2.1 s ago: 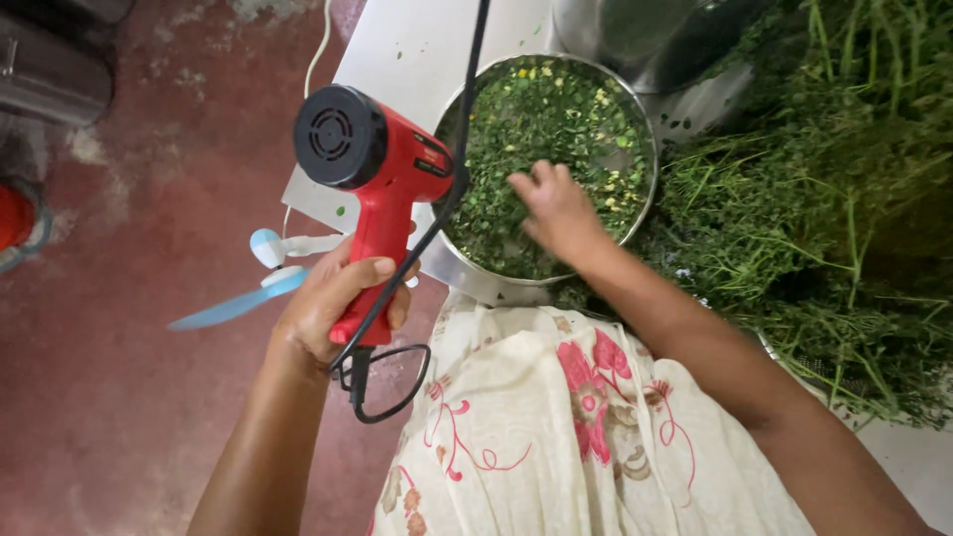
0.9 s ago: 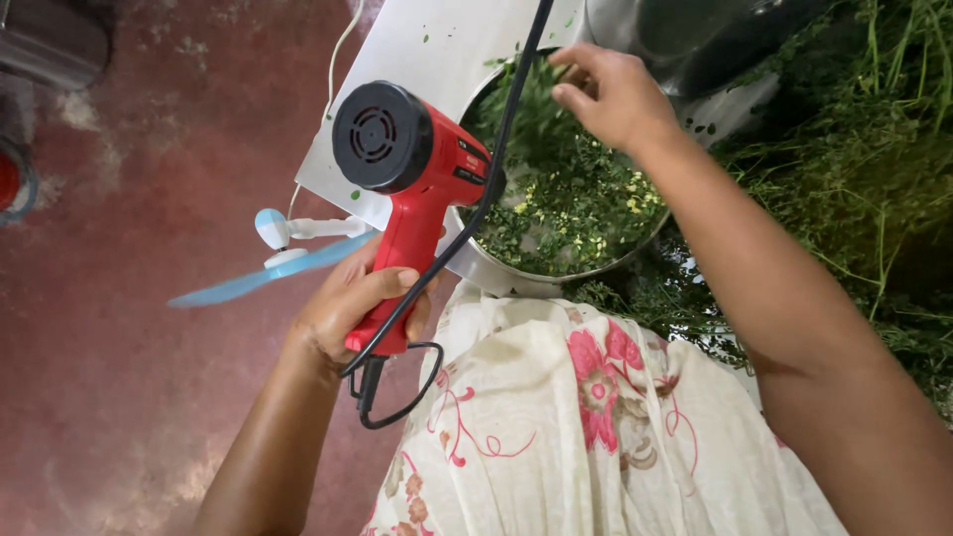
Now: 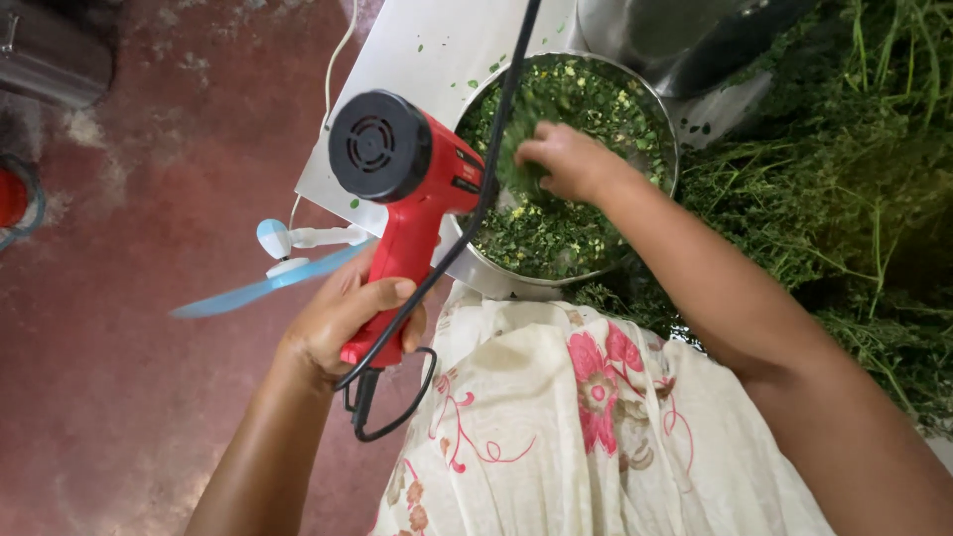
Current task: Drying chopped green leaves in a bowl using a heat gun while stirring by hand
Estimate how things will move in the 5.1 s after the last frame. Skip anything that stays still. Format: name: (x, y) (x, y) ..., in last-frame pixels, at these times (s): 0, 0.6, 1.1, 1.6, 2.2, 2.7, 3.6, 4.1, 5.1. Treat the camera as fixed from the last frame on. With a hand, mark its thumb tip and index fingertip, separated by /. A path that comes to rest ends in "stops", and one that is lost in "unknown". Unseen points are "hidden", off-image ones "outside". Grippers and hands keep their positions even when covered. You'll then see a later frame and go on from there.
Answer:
red heat gun: (415, 204) (425, 201) (426, 210) (434, 208) (524, 211) (503, 218) (543, 185) (483, 217) (438, 217)
chopped green leaves: (566, 167) (569, 159) (565, 166) (564, 164) (593, 167) (593, 167) (593, 167) (593, 167) (565, 165)
left hand: (413, 287)/(429, 262) (417, 289)/(437, 262) (423, 294)/(443, 268) (425, 292)/(442, 266) (494, 284)/(504, 281) (483, 299)/(496, 277) (536, 261)/(529, 252) (474, 289)/(485, 266) (431, 308)/(446, 276)
right hand: (544, 191)/(526, 169) (561, 236)/(530, 197) (581, 183)/(577, 157) (590, 224)/(585, 210) (698, 193)/(705, 191) (744, 205)/(753, 193) (686, 200)/(693, 169) (619, 224)/(629, 183) (566, 208)/(591, 193)

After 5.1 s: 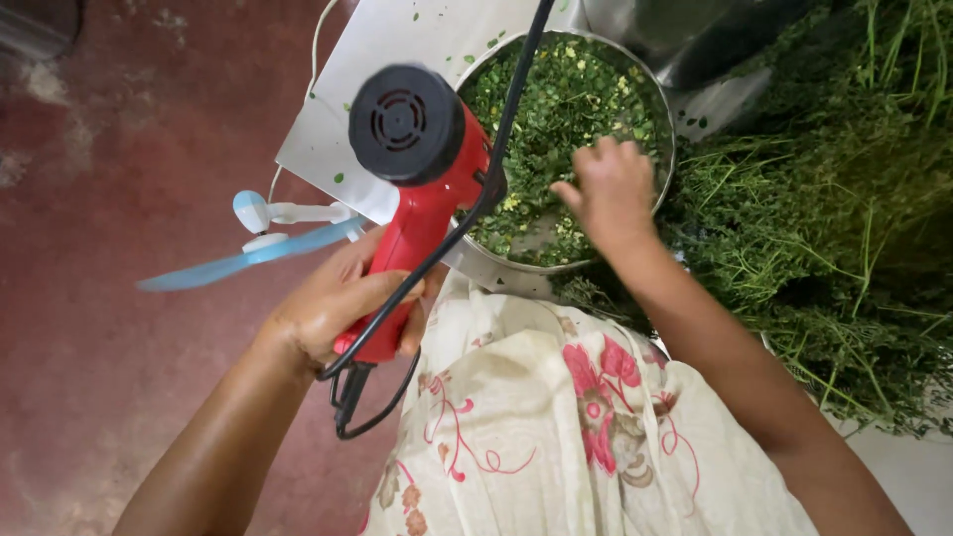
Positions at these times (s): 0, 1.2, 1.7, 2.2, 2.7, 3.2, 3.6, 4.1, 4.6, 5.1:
red heat gun: (427, 191) (524, 152) (437, 110) (425, 116) (427, 127) (422, 129) (410, 125) (395, 89) (451, 19) (415, 106)
chopped green leaves: (560, 146) (618, 140) (591, 121) (576, 136) (594, 121) (573, 132) (579, 118) (577, 128) (581, 136) (584, 112)
left hand: (416, 286)/(432, 254) (515, 235)/(532, 206) (423, 203)/(439, 181) (410, 213)/(425, 191) (409, 218)/(427, 196) (409, 218)/(423, 201) (397, 221)/(419, 190) (393, 193)/(421, 147) (447, 130)/(473, 89) (398, 196)/(422, 179)
right hand: (557, 194)/(583, 179) (703, 165)/(707, 165) (551, 209)/(540, 149) (544, 174)/(531, 88) (603, 150)/(609, 122) (573, 175)/(570, 132) (556, 148)/(557, 119) (504, 162)/(506, 103) (469, 184)/(474, 97) (589, 156)/(586, 141)

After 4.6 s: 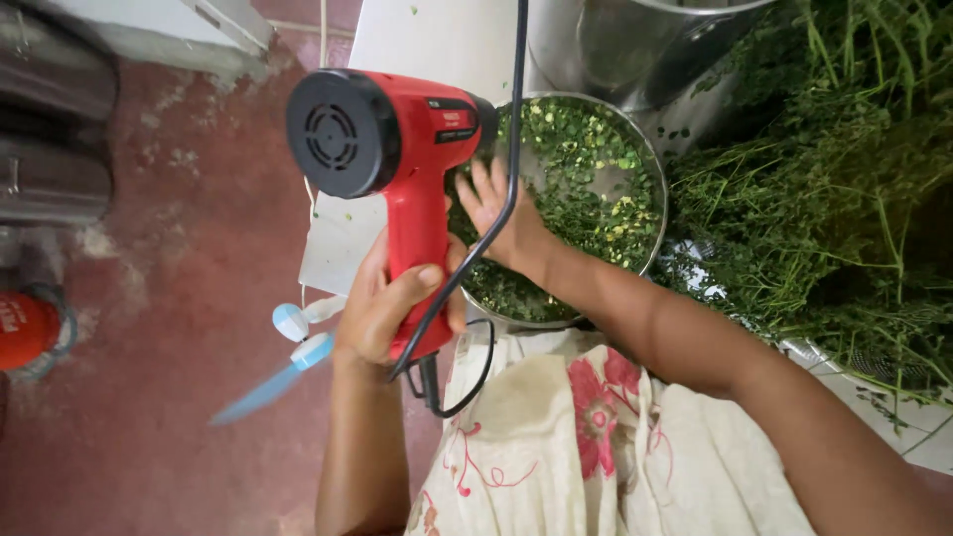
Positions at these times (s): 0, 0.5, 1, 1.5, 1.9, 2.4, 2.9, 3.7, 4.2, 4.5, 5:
red heat gun: (412, 176) (403, 245) (400, 277) (407, 266) (410, 264) (408, 270) (391, 273) (411, 306) (400, 319) (407, 320) (433, 326)
chopped green leaves: (563, 205) (554, 212) (559, 213) (556, 204) (555, 213) (553, 214) (545, 240) (550, 203) (548, 212) (544, 212) (555, 210)
left hand: (435, 274)/(449, 218) (409, 333)/(427, 303) (399, 366)/(432, 320) (411, 357)/(438, 305) (412, 354)/(427, 344) (409, 360)/(423, 347) (398, 364)/(424, 304) (411, 394)/(422, 371) (399, 412)/(423, 361) (410, 409)/(435, 342) (429, 416)/(439, 379)
right hand: (475, 253)/(457, 179) (579, 209)/(572, 195) (550, 287)/(520, 236) (579, 182)/(583, 178) (572, 245)/(536, 168) (554, 179)/(542, 135) (549, 257)/(519, 246) (570, 273)/(571, 255) (518, 224)/(512, 207) (552, 172)/(543, 156) (616, 153)/(613, 151)

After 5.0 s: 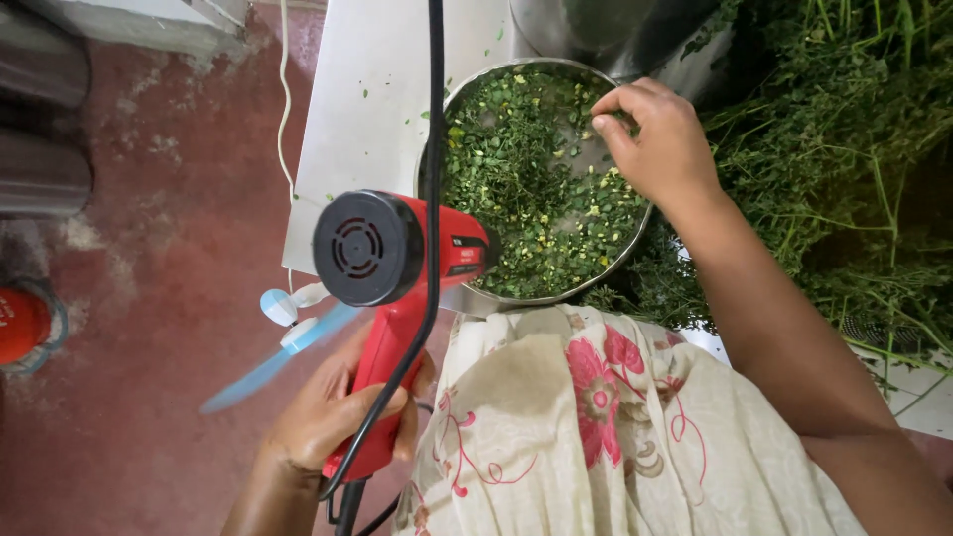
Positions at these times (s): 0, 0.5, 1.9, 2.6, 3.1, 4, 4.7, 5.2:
red heat gun: (408, 302) (425, 297) (366, 259) (354, 240) (386, 284) (389, 156) (365, 186) (285, 214)
chopped green leaves: (536, 182) (536, 182) (534, 181) (541, 174) (536, 178) (545, 177) (537, 194) (533, 208)
left hand: (405, 394)/(416, 356) (415, 393)/(452, 333) (371, 358)/(392, 329) (364, 341)/(402, 269) (382, 379)/(403, 341) (403, 265)/(434, 197) (378, 275)/(409, 210) (312, 306)/(349, 228)
right hand: (599, 118)/(597, 116) (621, 111)/(618, 111) (533, 206)/(538, 212) (549, 226)/(540, 213) (575, 215)/(580, 146) (515, 244)/(504, 204) (562, 197)/(583, 136) (479, 165)/(483, 108)

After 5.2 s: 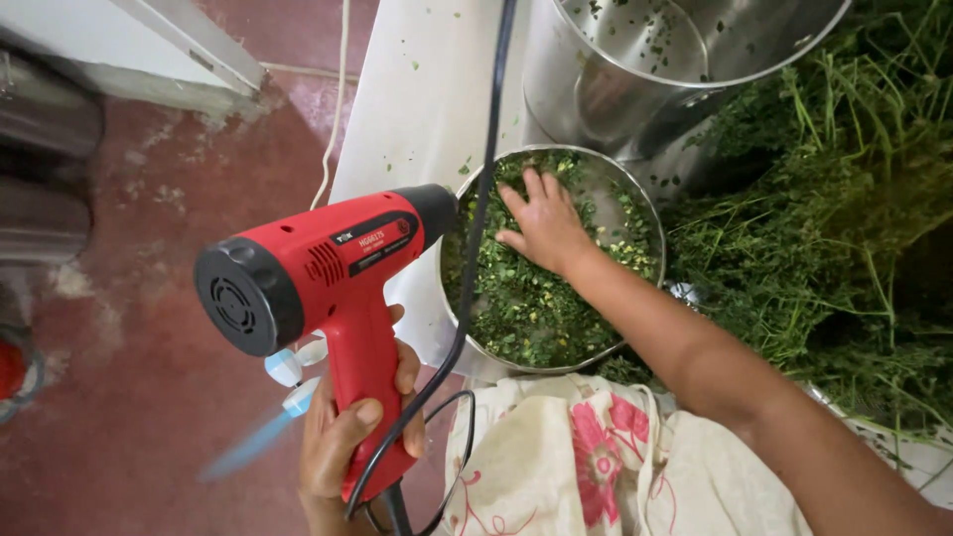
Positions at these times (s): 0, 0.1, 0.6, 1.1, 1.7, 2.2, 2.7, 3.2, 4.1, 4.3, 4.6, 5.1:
red heat gun: (345, 305) (348, 306) (424, 297) (549, 285) (609, 319) (580, 283) (591, 269) (591, 263) (577, 285) (596, 287) (578, 264) (600, 261)
chopped green leaves: (539, 271) (546, 271) (577, 277) stops
left hand: (376, 400)/(397, 313) (375, 403)/(399, 312) (440, 388)/(464, 318) (564, 384)/(574, 332) (611, 405)/(619, 379) (586, 364)/(604, 312) (602, 352)/(617, 295) (602, 348)/(608, 308) (595, 367)/(601, 315) (609, 373)/(622, 318) (597, 342)/(599, 299) (614, 340)/(617, 302)
right hand: (497, 237)/(501, 185) (515, 242)/(508, 240) (618, 302)/(624, 302) (653, 341)/(663, 341) (664, 346)/(679, 343) (649, 340)/(660, 349) (651, 338)/(658, 344) (650, 333)/(655, 337) (641, 339)/(636, 339) (642, 338)/(642, 344) (645, 343)/(650, 352) (651, 343)/(648, 341)

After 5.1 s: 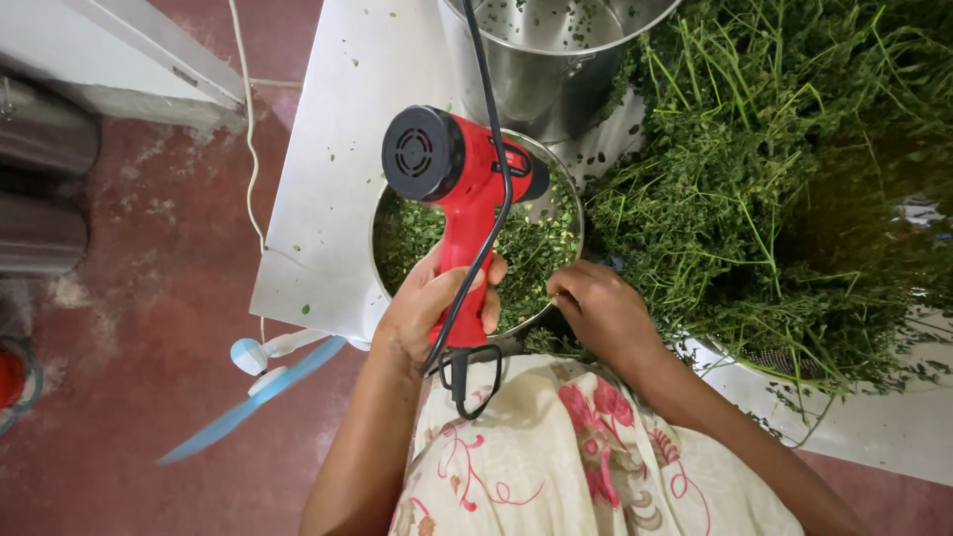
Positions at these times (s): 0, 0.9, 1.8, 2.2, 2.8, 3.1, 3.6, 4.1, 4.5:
red heat gun: (468, 205) (448, 201) (350, 248) (320, 323) (293, 345) (291, 351) (291, 344) (289, 357) (293, 348)
chopped green leaves: (524, 250) (524, 250) (524, 250) (470, 257) (462, 248) (464, 238) (456, 232) (459, 250) (455, 239)
left hand: (481, 277)/(493, 246) (472, 251)/(482, 245) (367, 301)/(378, 290) (334, 402)/(360, 349) (306, 430)/(337, 366) (304, 433)/(337, 369) (307, 430)/(337, 364) (307, 439)/(328, 415) (306, 434)/(345, 383)
right hand: (555, 298)/(552, 296) (549, 296)/(550, 296) (534, 296)/(532, 280) (517, 291)/(505, 260) (462, 291)/(441, 202) (489, 196)/(475, 163) (459, 151)/(470, 138) (468, 263)/(417, 213) (439, 186)/(452, 148)

